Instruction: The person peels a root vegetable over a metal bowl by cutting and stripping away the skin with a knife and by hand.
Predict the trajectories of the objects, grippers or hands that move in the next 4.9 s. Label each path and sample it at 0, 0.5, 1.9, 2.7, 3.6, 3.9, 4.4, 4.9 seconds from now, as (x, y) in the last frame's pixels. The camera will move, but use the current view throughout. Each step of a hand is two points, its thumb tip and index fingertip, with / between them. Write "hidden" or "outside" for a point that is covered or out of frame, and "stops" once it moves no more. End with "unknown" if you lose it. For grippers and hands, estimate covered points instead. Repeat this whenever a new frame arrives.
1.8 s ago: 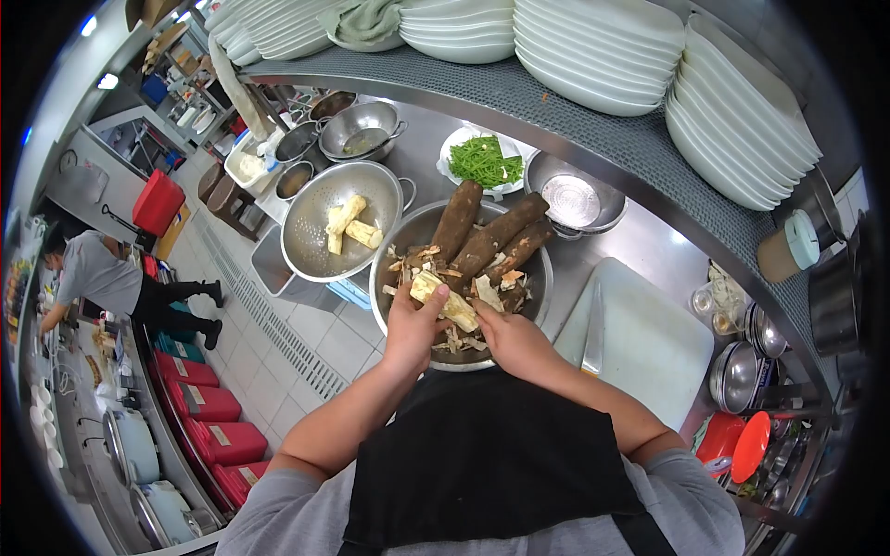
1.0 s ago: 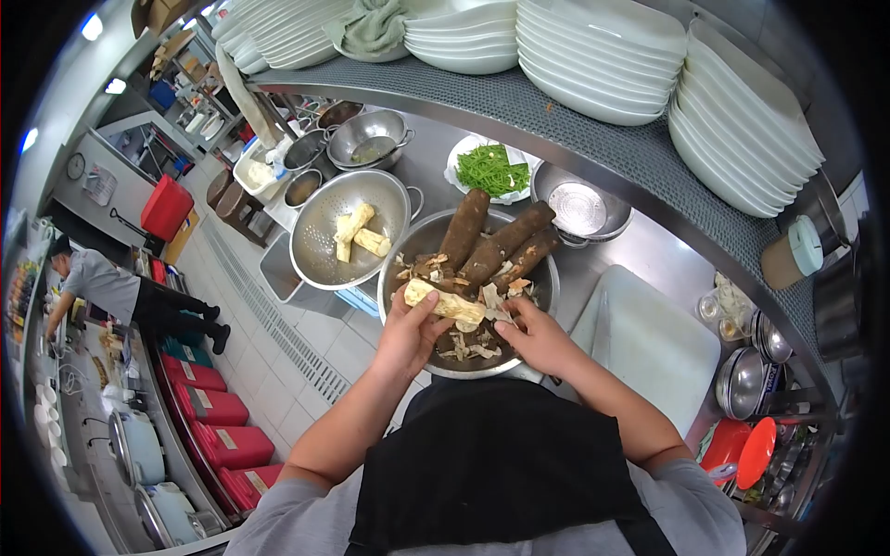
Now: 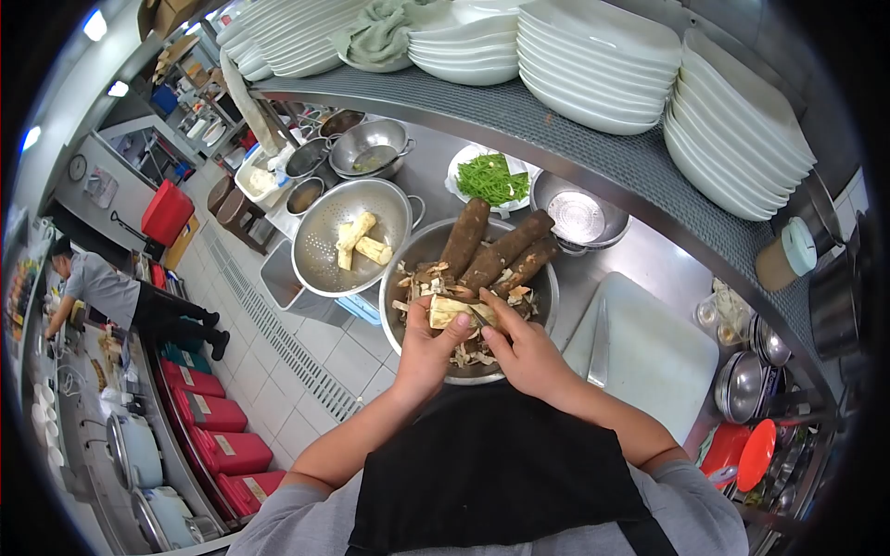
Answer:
partly peeled cassava piece: (459, 314) (451, 315) (457, 332) (452, 312) (460, 327) (458, 335) (453, 320) (456, 334)
small black-handled paring knife: (485, 321) hidden hidden hidden (490, 324) (522, 340) (519, 346) (516, 352)
left hand: (463, 313)/(448, 297) (471, 321)/(450, 303) (464, 343)/(452, 312) (450, 308)/(446, 291) (457, 325)/(451, 304) (447, 329)/(449, 306) (447, 313)/(445, 297) (462, 336)/(455, 312)
right hand: (487, 329)/(486, 288) (482, 330)/(473, 299) (480, 322)/(461, 300) (487, 335)/(477, 300) (482, 317)/(469, 301) (487, 324)/(467, 324) (486, 335)/(476, 306) (487, 337)/(473, 334)

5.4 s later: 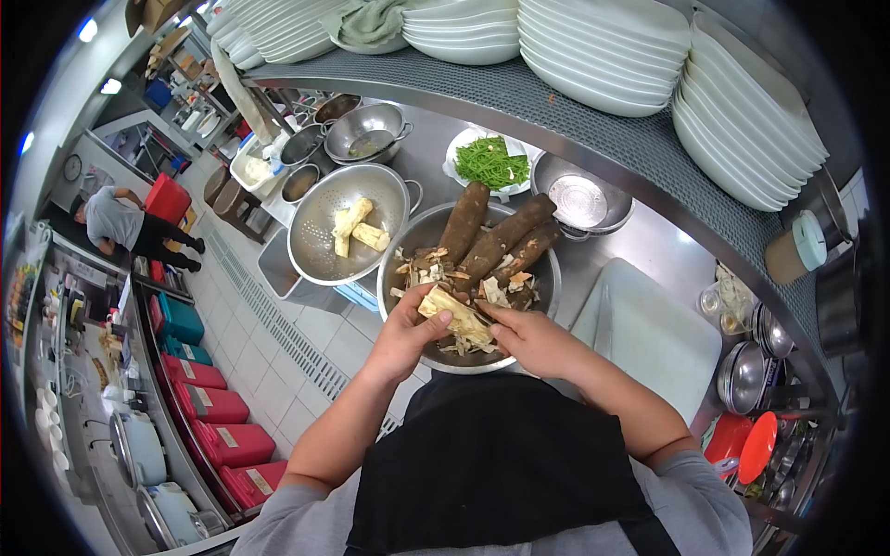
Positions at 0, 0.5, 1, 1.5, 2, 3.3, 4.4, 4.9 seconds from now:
partly peeled cassava piece: (455, 316) (445, 302) (443, 305) (446, 308) (459, 323) (444, 307) (442, 304) (439, 298)
left hand: (447, 308)/(446, 286) (431, 294)/(432, 275) (433, 299)/(429, 282) (433, 305)/(429, 285) (453, 320)/(444, 296) (429, 301)/(418, 280) (430, 298)/(420, 276) (427, 291)/(415, 270)

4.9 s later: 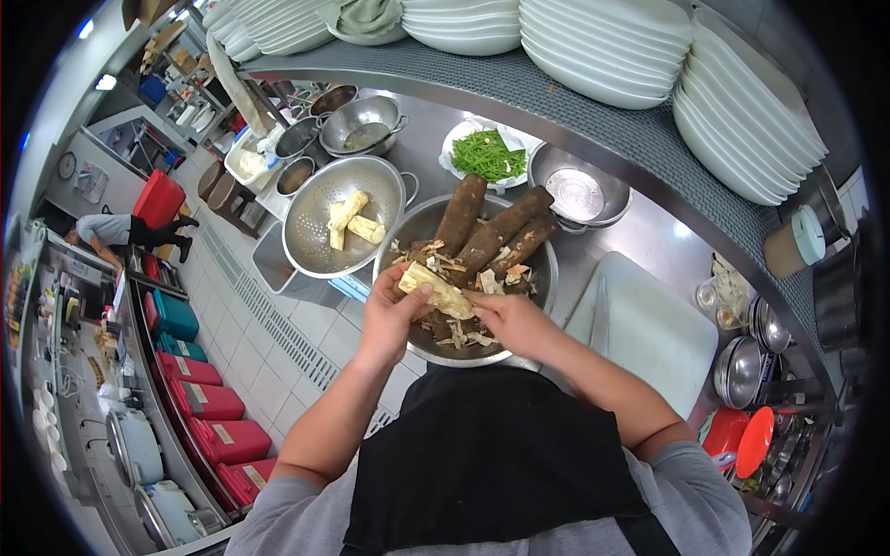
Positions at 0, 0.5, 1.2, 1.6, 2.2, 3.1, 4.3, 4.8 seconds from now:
partly peeled cassava piece: (437, 291) (431, 293) (439, 298) (440, 296) (437, 307) (438, 302) (466, 318) (464, 324)
small black-handled paring knife: (484, 312) (481, 311) (513, 341) (509, 343) (502, 347) (508, 310) (520, 339) (513, 348)
left hand: (424, 283)/(412, 262) (408, 283)/(416, 265) (418, 288)/(424, 268) (427, 280)/(429, 267) (431, 291)/(433, 275) (430, 285)/(430, 270) (453, 310)/(451, 284) (450, 303)/(449, 295)
right hand: (481, 308)/(470, 287) (481, 323)/(469, 290) (486, 326)/(471, 311) (481, 315)/(474, 289) (479, 324)/(464, 322) (504, 318)/(503, 301) (495, 313)/(472, 304) (483, 327)/(470, 310)

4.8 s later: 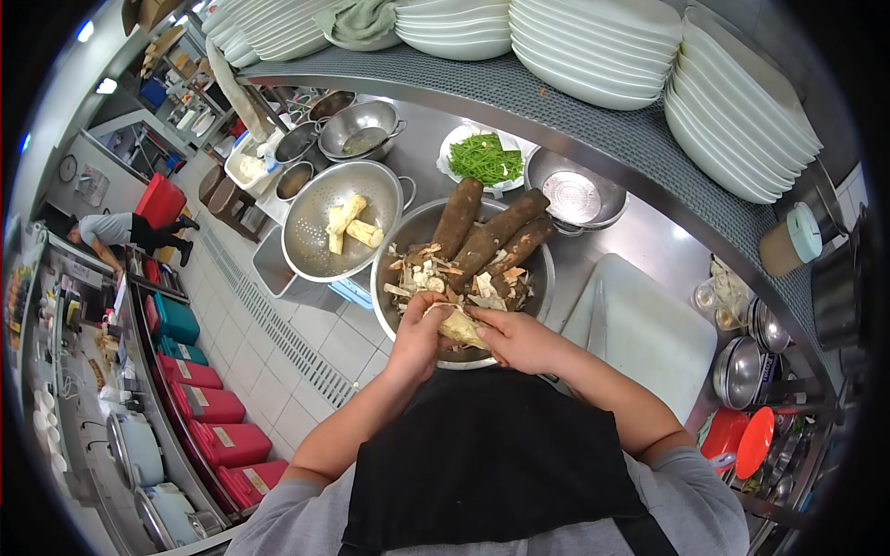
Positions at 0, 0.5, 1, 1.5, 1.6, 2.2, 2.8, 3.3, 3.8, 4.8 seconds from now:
partly peeled cassava piece: (460, 327) (457, 325) (460, 330) (452, 308) (450, 308) (440, 303) (449, 311) (448, 315) (424, 332) (427, 297)
small black-handled paring knife: (509, 350) (511, 341) (513, 331) (504, 323) (507, 326) (505, 329) (503, 332) (505, 337) (530, 316) (491, 298)
left hand: (446, 305)/(445, 298) (445, 305)/(443, 296) (455, 320)/(451, 300) (445, 306)/(440, 289) (446, 307)/(439, 286) (462, 311)/(445, 291) (453, 317)/(443, 274) (449, 332)/(443, 298) (431, 344)/(424, 303) (401, 292)/(408, 278)
right hand: (479, 329)/(466, 312) (473, 327)/(464, 304) (478, 317)/(462, 321) (471, 298)/(453, 299) (472, 306)/(457, 303) (469, 315)/(460, 288) (470, 303)/(451, 295) (475, 308)/(455, 301) (505, 295)/(514, 262) (495, 300)/(488, 272)

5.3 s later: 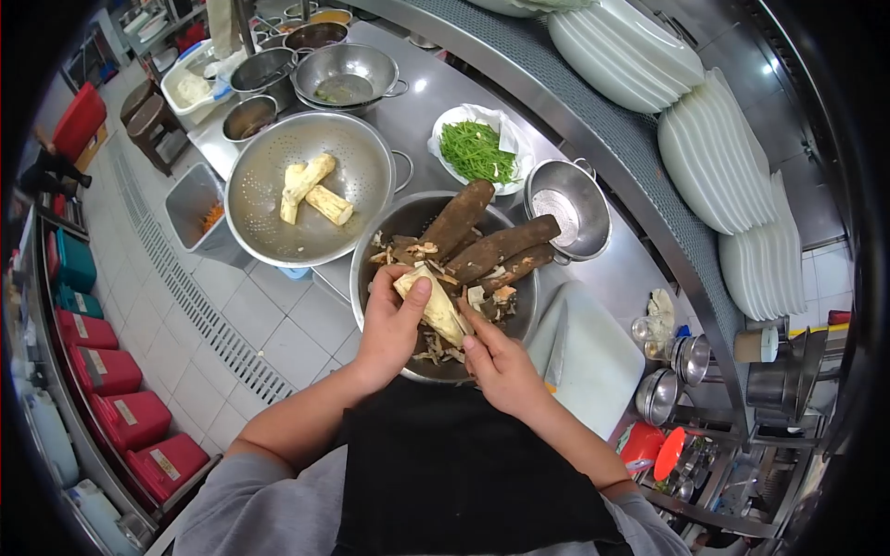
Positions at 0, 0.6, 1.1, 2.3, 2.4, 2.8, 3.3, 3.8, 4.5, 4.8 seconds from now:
partly peeled cassava piece: (434, 304) (436, 314) (412, 291) (434, 287) (445, 287) (438, 311) (432, 308) (433, 314) (428, 324) (431, 329)
small black-handled paring knife: (467, 328) (479, 362) (491, 324) hidden hidden (495, 376) (477, 352) (474, 354) (465, 355) (460, 351)
left hand: (422, 278)/(418, 271) (443, 293)/(434, 281) (408, 250)/(432, 261) (426, 252)/(440, 253) (445, 264)/(442, 256) (439, 289)/(444, 281) (433, 284)/(439, 274) (436, 291)/(442, 284) (432, 297)/(442, 293) (437, 304)/(447, 302)
right hand: (463, 342)/(461, 305) (460, 319)/(449, 309) (492, 338)/(487, 316) (457, 331)/(456, 299) (475, 331)/(472, 304) (478, 352)/(460, 325) (473, 364)/(475, 323) (466, 364)/(467, 328) (460, 364)/(448, 340) (461, 365)/(465, 331)

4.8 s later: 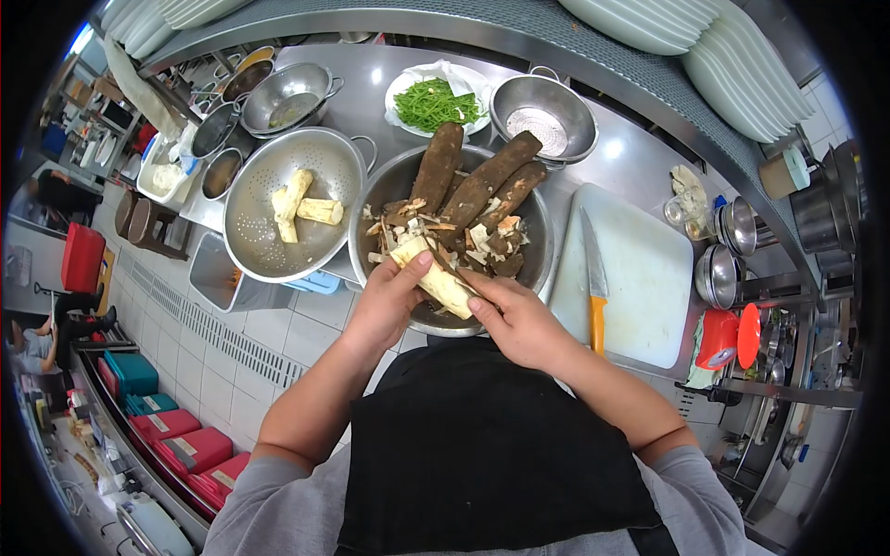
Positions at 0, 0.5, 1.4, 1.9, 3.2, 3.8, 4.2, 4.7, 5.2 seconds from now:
partly peeled cassava piece: (432, 277) (446, 282) (436, 250) (430, 247) (436, 265) (446, 274) (444, 268) (446, 278) (441, 263)
small black-handled paring knife: (469, 288) (507, 313) (468, 257) hidden hidden hidden hidden (510, 292) (470, 268)
left hand: (424, 250)/(441, 246) (431, 252)/(450, 253) (441, 249)/(441, 231) (447, 251)/(443, 234) (455, 275)/(450, 256) (457, 281)/(453, 261) (464, 284)/(459, 262) (452, 294)/(455, 260) (450, 268)/(445, 253)
right hand: (474, 301)/(468, 267) (482, 285)/(477, 309) (473, 280)/(474, 236) (468, 265)/(459, 229) (468, 281)/(458, 245) (476, 285)/(462, 251) (470, 282)/(459, 251) (482, 263)/(458, 262) (473, 283)/(466, 241)

